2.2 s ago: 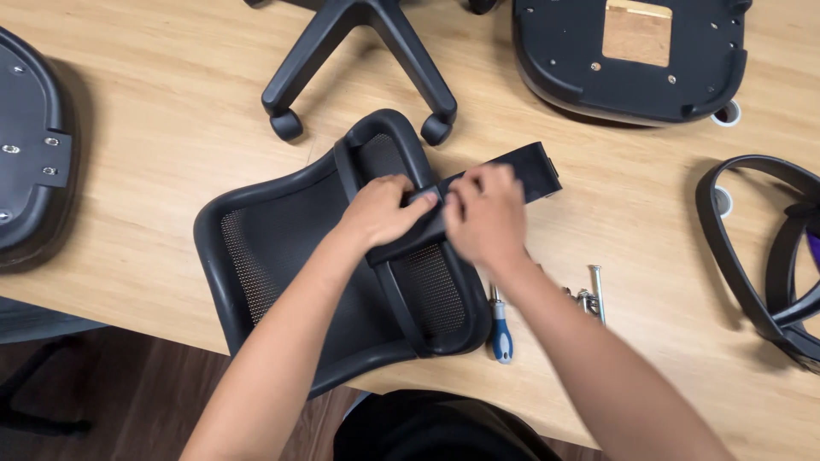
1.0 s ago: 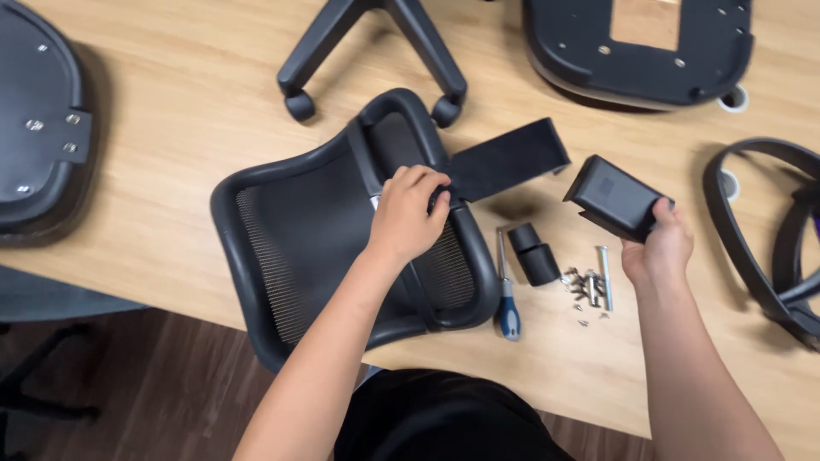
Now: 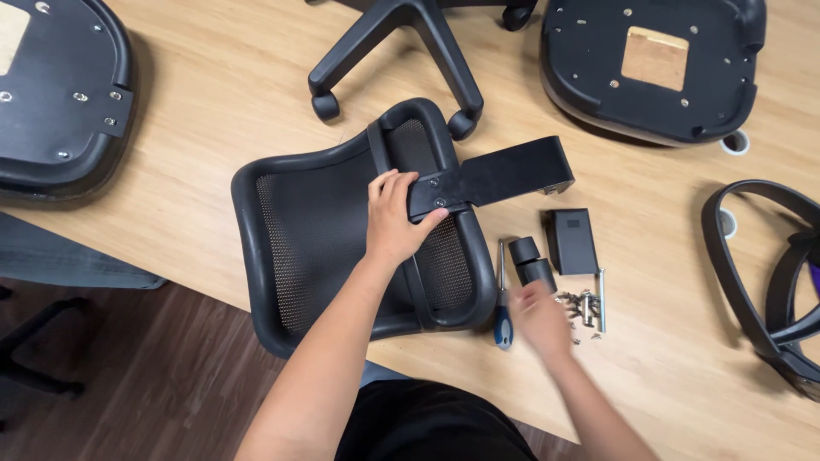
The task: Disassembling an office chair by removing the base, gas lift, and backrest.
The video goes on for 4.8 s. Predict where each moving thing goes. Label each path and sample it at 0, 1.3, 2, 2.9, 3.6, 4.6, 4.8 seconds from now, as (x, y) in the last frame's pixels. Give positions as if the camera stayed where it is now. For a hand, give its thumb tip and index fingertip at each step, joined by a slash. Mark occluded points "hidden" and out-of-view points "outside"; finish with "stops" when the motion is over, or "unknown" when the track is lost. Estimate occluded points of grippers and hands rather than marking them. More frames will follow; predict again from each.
black mesh chair backrest with metal bracket: (365, 233) (348, 238) (341, 233) (350, 237) stops
blue and white screwdriver: (504, 311) (438, 130) (418, 140) (428, 140) (451, 160) (447, 164) (445, 167)
left hand: (444, 216)/(414, 177) (446, 174)/(453, 162) (449, 180)/(442, 155) (446, 197)/(443, 181) (444, 193)/(443, 184) (441, 193)/(440, 180) (450, 192)/(438, 185)
right hand: (521, 292)/(528, 291) (429, 130)/(449, 91) (427, 148)/(434, 115) (445, 148)/(434, 120) (457, 161)/(455, 135) (447, 162)/(460, 135) (444, 165)/(458, 137)

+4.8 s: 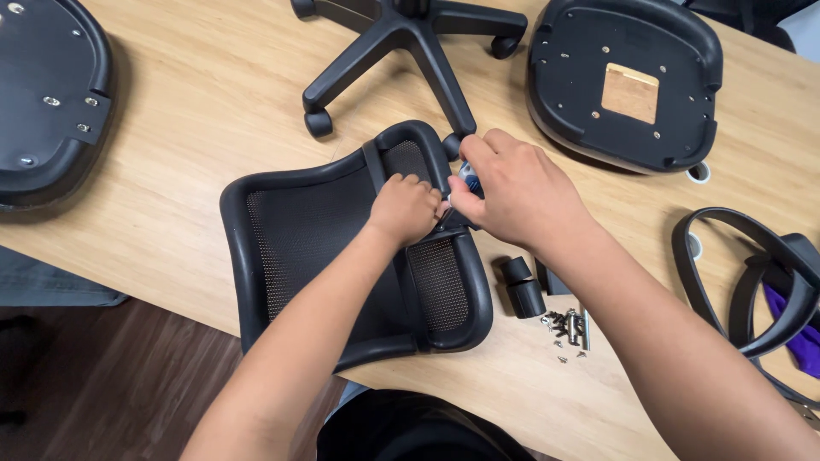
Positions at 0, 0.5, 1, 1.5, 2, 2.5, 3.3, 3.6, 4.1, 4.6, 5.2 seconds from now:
blue and white screwdriver: (461, 187) (450, 193) (446, 196) (443, 197) (444, 196) (438, 185) (465, 183) (467, 163) (408, 174) (401, 171) (391, 176)
left hand: (446, 209)/(433, 201) (438, 199)/(438, 192) (431, 222)/(439, 205) (452, 223)/(442, 199) (449, 214)/(443, 209) (453, 211)/(434, 202) (451, 228)/(443, 215) (378, 182)/(385, 191) (390, 209)/(393, 195) (399, 209)/(403, 199) (394, 208)/(396, 200)
right hand: (453, 184)/(467, 158) (436, 203)/(463, 169) (432, 218)/(435, 180) (445, 209)/(443, 178) (442, 211)/(433, 166) (434, 203)/(442, 164) (461, 192)/(459, 165) (466, 166)/(471, 139) (401, 179)/(409, 156) (383, 176)/(412, 152) (356, 183)/(419, 159)

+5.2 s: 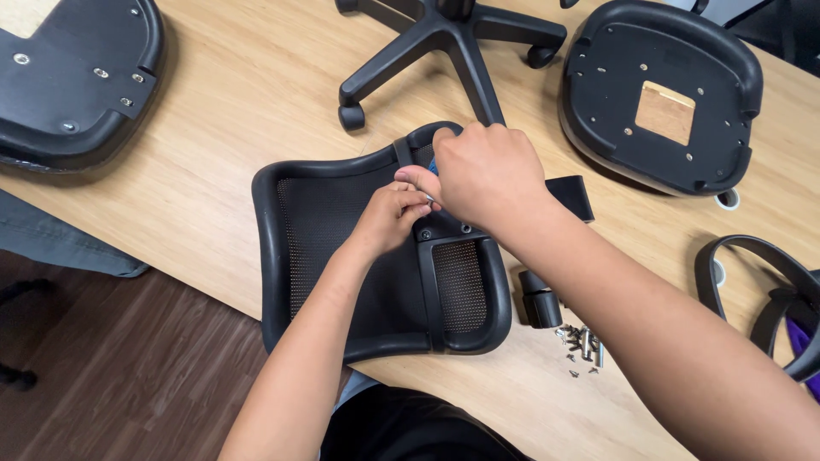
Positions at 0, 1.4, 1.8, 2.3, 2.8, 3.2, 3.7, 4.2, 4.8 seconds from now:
blue and white screwdriver: (434, 175) (429, 172) (428, 171) (429, 166) (420, 185) (420, 183) (428, 170) (426, 175) (430, 183)
right hand: (400, 179)/(462, 161) (392, 172)/(458, 172) (390, 170)/(458, 176) (390, 166)/(458, 183) (420, 203)/(418, 177) (421, 191)/(435, 164) (425, 182)/(417, 140) (414, 196)/(422, 156) (424, 180)/(440, 154)

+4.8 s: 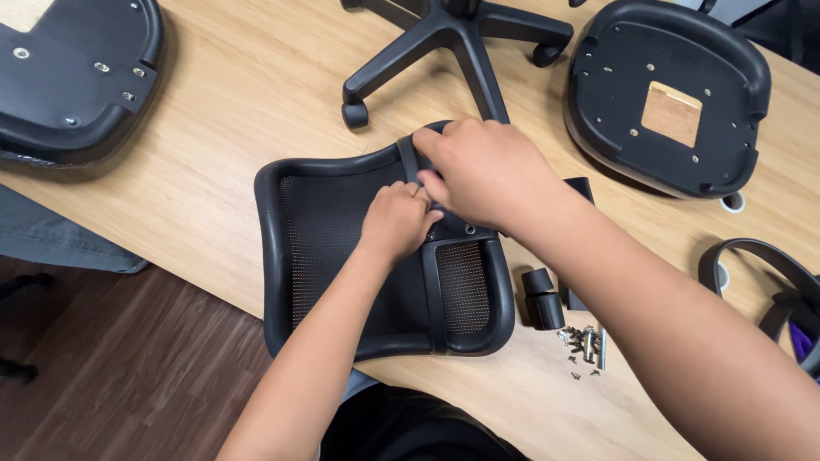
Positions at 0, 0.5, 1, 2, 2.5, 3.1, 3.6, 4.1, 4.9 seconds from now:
blue and white screwdriver: (429, 183) (473, 190) (462, 199) (458, 198) (457, 198) (454, 197) (433, 219) (429, 202) (443, 197)
left hand: (440, 216)/(426, 205) (438, 210)/(416, 205) (438, 210)/(417, 206) (438, 203)/(414, 210) (430, 197)/(412, 199) (365, 202)/(387, 189) (431, 230)/(440, 228) (437, 228)/(429, 215) (447, 226)/(442, 216)
right hand: (423, 180)/(440, 153) (463, 186)/(477, 171) (450, 197)/(466, 183) (447, 195)/(460, 176) (446, 194)/(461, 178) (443, 190)/(462, 176) (432, 232)/(413, 203) (423, 227)/(418, 174) (431, 212)/(449, 172)

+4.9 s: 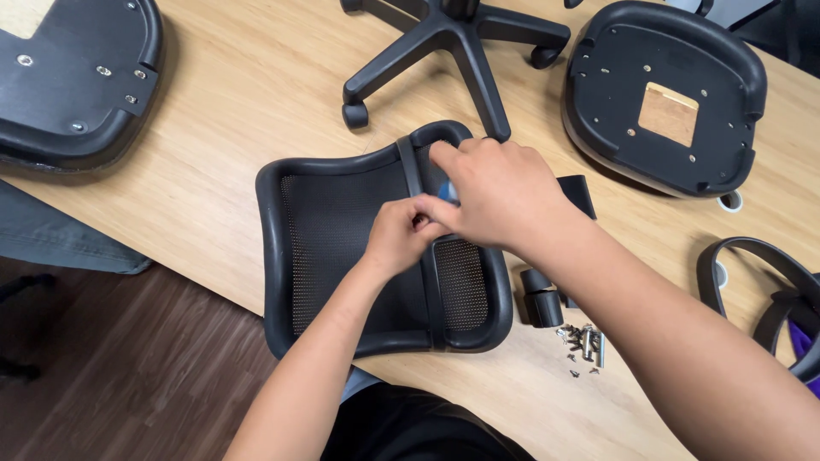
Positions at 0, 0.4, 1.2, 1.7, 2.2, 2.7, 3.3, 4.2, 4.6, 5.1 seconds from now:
blue and white screwdriver: (445, 195) (442, 198) (433, 194) (395, 194) (368, 191) (493, 239) (574, 320) (584, 321) (581, 318) (595, 318)
bunch of small dark screws: hidden hidden hidden hidden (407, 209) (544, 269) (564, 302) (586, 338) (585, 351) (585, 351)
left hand: (449, 225)/(444, 215) (449, 223)/(437, 219) (443, 221)/(429, 215) (442, 207)/(409, 215) (408, 179)/(418, 196) (556, 238)/(580, 252) (638, 342)/(626, 354) (610, 315)/(595, 319) (601, 315)/(596, 313) (585, 324)/(585, 310)
right hand: (433, 209)/(450, 170) (437, 206)/(442, 172) (457, 208)/(426, 163) (427, 231)/(433, 220) (463, 212)/(463, 204) (561, 277)/(567, 274) (622, 369)/(614, 360) (632, 368)/(635, 359) (632, 368)/(634, 361) (616, 348)/(622, 345)

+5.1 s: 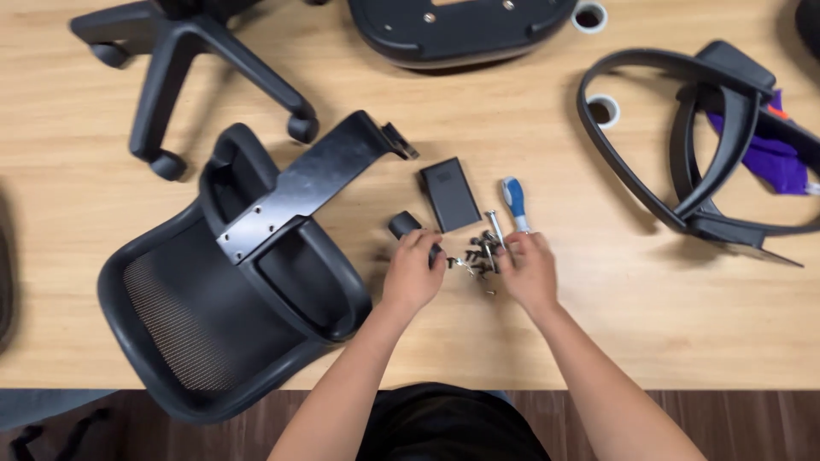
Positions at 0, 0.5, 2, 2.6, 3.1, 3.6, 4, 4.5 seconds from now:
black mesh chair backrest with metal bracket: (233, 282) (245, 292) (276, 224) (283, 222) (285, 235) (270, 263) (263, 261) (267, 274)
blue and white screwdriver: (519, 215) (544, 231) stops
black caster wheel: (411, 233) (418, 238) (460, 228) stops
black loop armrest: (669, 134) (669, 134) (669, 117) (639, 108) stops
black loop armrest: (753, 160) (753, 160) (753, 160) (753, 160) (775, 224) (720, 247) (621, 223) (598, 249)
left hand: (440, 252)/(439, 238) (362, 272)/(297, 225) (365, 224)/(342, 175) (366, 233)/(349, 176) (338, 247)/(317, 198) (315, 279)/(279, 232) (309, 280)/(274, 230) (310, 285)/(282, 236)
right hand: (499, 250)/(505, 244) (410, 263)/(413, 218) (629, 222)/(634, 196) (613, 205)/(631, 178) (673, 256)/(693, 243) (630, 274)/(635, 271) (535, 246)/(534, 238) (500, 239)/(500, 220)

